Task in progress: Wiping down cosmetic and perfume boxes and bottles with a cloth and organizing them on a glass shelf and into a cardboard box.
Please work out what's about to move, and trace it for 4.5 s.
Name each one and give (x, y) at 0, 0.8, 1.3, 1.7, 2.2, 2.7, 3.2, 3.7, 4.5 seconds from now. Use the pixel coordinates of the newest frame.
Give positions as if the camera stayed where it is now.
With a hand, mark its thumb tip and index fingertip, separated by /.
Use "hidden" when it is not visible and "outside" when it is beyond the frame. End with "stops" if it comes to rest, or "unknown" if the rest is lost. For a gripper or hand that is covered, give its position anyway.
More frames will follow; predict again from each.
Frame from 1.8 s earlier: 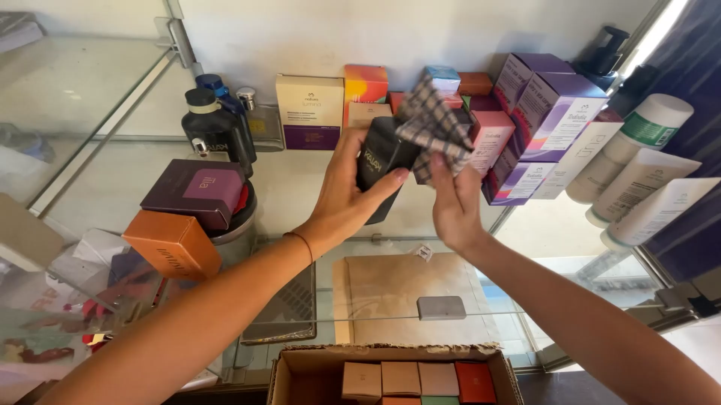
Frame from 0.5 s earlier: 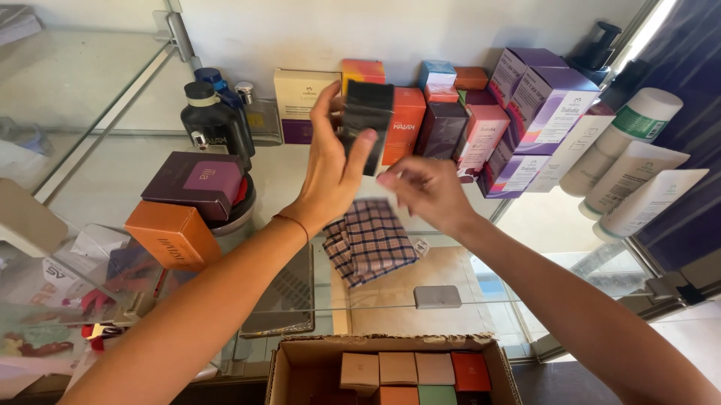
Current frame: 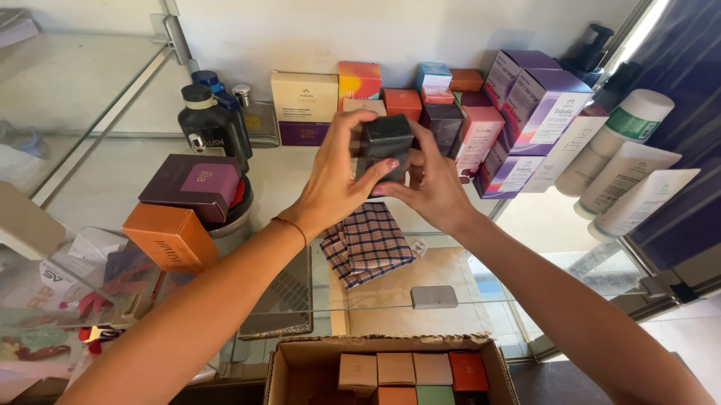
black Kaiak perfume box: (385, 151) (324, 121) (324, 116) stops
checkered cloth: (367, 242) (367, 242) (367, 242) (367, 242) (367, 242) (367, 242) (367, 242) (367, 242) (389, 274)
maroon and white Humor box: hidden hidden hidden outside outside outside (414, 222) (384, 169) (371, 160)
left hand: (396, 159)/(374, 111) (310, 133)/(291, 88) (310, 151)/(318, 148) (335, 136)/(348, 138) (354, 162)/(371, 165) (347, 164)/(365, 164) (378, 169)/(383, 162) (380, 159)/(371, 157) (352, 134)/(381, 138)
right hand: (373, 187)/(401, 121) (377, 193)/(374, 157) (377, 195)/(372, 172) (390, 173)/(397, 183) (393, 398)/(394, 401) outside/(322, 402) (418, 218)/(433, 157) (398, 161)/(420, 132) (400, 282)/(387, 252)

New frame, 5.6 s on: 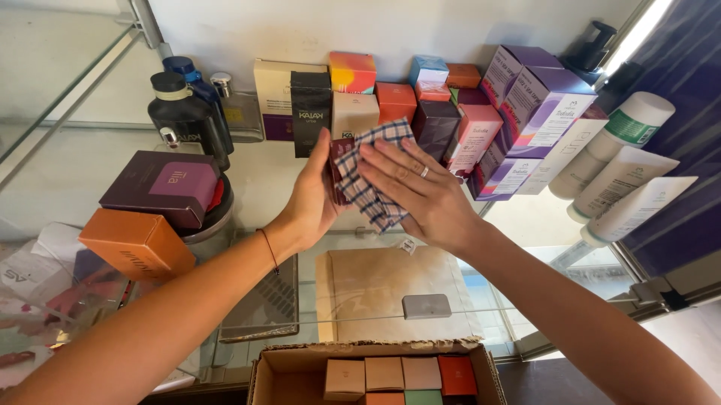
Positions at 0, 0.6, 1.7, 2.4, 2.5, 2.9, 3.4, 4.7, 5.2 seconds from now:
checkered cloth: (372, 174) (386, 189) (405, 163) (436, 152) (427, 162) (385, 177) (418, 148) (411, 168) (391, 183)
maroon and white Humor box: (345, 169) (352, 162) (360, 167) (382, 159) (383, 161) (350, 169) (379, 151) (370, 153) (370, 154)
left hand: (324, 130)/(370, 145) (345, 143)/(360, 152) (384, 171)/(370, 150) (389, 174)/(374, 147) (392, 179)/(380, 145) (380, 170)/(377, 144) (386, 169)/(362, 140) (391, 189)/(340, 95) (388, 198)/(354, 103)
right hand: (379, 201)/(360, 169) (395, 224)/(370, 187) (418, 178)/(398, 137) (408, 161)/(425, 123) (410, 166)/(422, 129) (395, 191)/(380, 155) (403, 167)/(402, 190) (422, 178)/(399, 168) (411, 206)/(380, 176)

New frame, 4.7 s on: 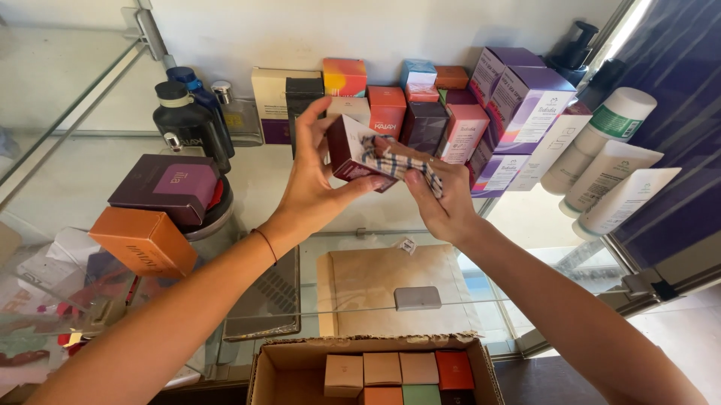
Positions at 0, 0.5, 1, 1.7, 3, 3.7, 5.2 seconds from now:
checkered cloth: (400, 165) (378, 180) (425, 156) (415, 166) (373, 219) (373, 217) (395, 235)
maroon and white Humor box: (358, 152) (358, 153) (343, 132) (179, 161) (147, 167) stops
pale pink perfume box: (344, 373) (344, 373) (344, 373) (344, 373) (345, 373) (335, 352) (380, 184)
left hand: (380, 186)/(329, 98) (379, 196)/(343, 105) (359, 164)/(327, 122) (216, 156)/(126, 162) (313, 379)/(330, 362) (330, 376)/(305, 285) (398, 201)/(393, 147)
right hand: (410, 175)/(389, 166) (397, 200)/(368, 174) (443, 155)/(453, 188) (424, 159)/(436, 188) (371, 205)/(375, 181) (369, 214)/(366, 187) (384, 177)/(385, 169)

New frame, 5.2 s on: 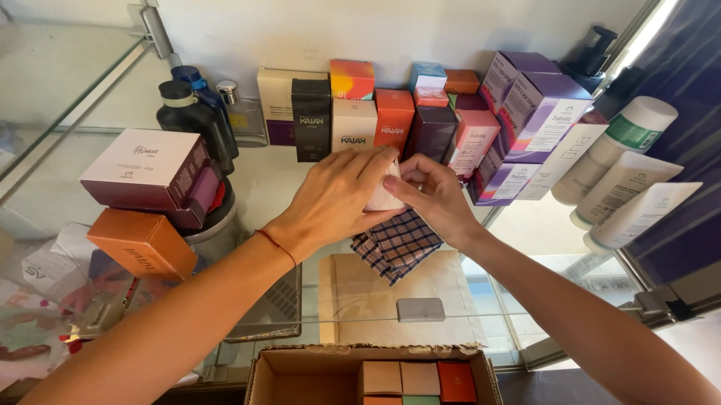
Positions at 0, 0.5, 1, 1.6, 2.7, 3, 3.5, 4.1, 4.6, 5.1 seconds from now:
checkered cloth: (397, 244) (397, 244) (397, 244) (397, 244) (397, 244) (397, 244) (397, 244) (378, 240) (452, 155) (416, 144)
pale pink perfume box: (383, 189) (385, 184) (395, 183) (382, 186) (368, 143) (352, 135) (306, 180) stops
pink glass perfume bottle: hidden hidden hidden (413, 171) (460, 150) (430, 172) (416, 179) (370, 133) (370, 138) (393, 162)
left hand: (401, 206)/(398, 151) (394, 201)/(393, 147) (398, 199)/(403, 169) (399, 205)/(406, 159) (378, 166)/(370, 112) (350, 158)/(339, 111) (419, 225)/(419, 165) (371, 148)/(356, 113) (375, 160)/(360, 123) (393, 183)/(386, 148)
right hand: (388, 181)/(389, 173) (405, 165)/(391, 170) (426, 152)/(421, 138) (401, 175)/(409, 185) (525, 145)/(509, 124) (474, 152)/(463, 138) (455, 153)/(444, 139) (367, 287)/(371, 232) (476, 148)/(483, 153) (413, 169)/(431, 133)

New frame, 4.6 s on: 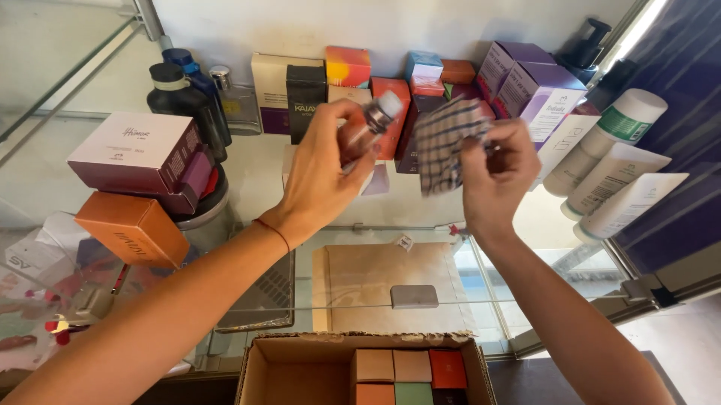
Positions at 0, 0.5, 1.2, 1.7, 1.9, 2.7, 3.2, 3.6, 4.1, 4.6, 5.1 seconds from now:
checkered cloth: (448, 144) (414, 130) (418, 155) (439, 142) (436, 145) (430, 147) (411, 161) (426, 156) (436, 154) (448, 173) (386, 155)
pink glass perfume bottle: (366, 127) (389, 152) (375, 157) (389, 159) (386, 163) (385, 170) (374, 156) (376, 157) (385, 165) (387, 172) (361, 134)
left hand: (371, 150)/(356, 112) (389, 173)/(382, 137) (394, 167)/(385, 135) (378, 147)/(393, 123) (376, 144)/(388, 139) (377, 147)/(405, 145) (387, 190)/(371, 135) (396, 183)/(387, 137) (370, 144)/(404, 128) (370, 137)/(403, 131) (340, 113)/(376, 126)
right hand: (471, 138)/(479, 143) (410, 159)/(427, 121) (418, 161)/(410, 154) (443, 150)/(445, 162) (441, 149)/(442, 162) (436, 150)/(437, 165) (412, 169)/(411, 183) (431, 160)/(431, 180) (438, 155)/(441, 176) (422, 160)/(429, 168) (399, 188)/(368, 171)

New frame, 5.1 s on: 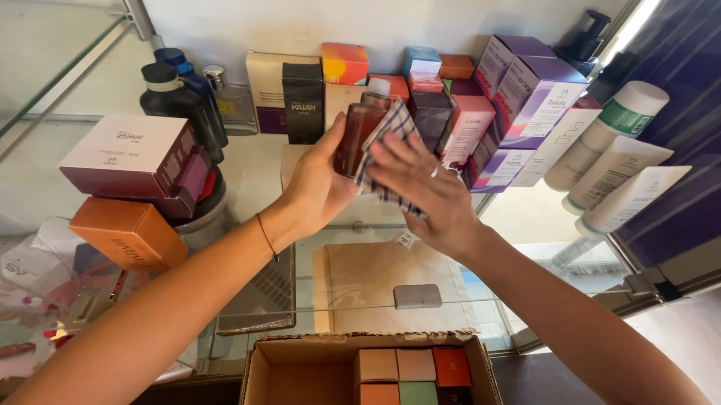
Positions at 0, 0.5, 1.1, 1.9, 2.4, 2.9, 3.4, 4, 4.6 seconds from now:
checkered cloth: (389, 155) (401, 151) (403, 152) (398, 166) (403, 150) (401, 147) (391, 161) (376, 176) (392, 181)
pink glass perfume bottle: (362, 133) (364, 167) (366, 166) (379, 134) (373, 136) (367, 174) (375, 196) (367, 144) (350, 141)
left hand: (340, 112)/(377, 124) (367, 124)/(405, 143) (360, 128)/(397, 128) (369, 134)/(385, 124) (357, 130)/(371, 124) (375, 136)/(388, 131) (349, 117)/(402, 142) (364, 124)/(384, 144) (333, 97)/(364, 107)
right hand: (401, 187)/(370, 171) (398, 185)/(380, 162) (403, 195)/(374, 171) (394, 211)/(363, 198) (397, 201)/(369, 178) (405, 181)/(383, 160) (388, 199)/(364, 186) (376, 223)/(331, 208) (376, 235)/(358, 228)

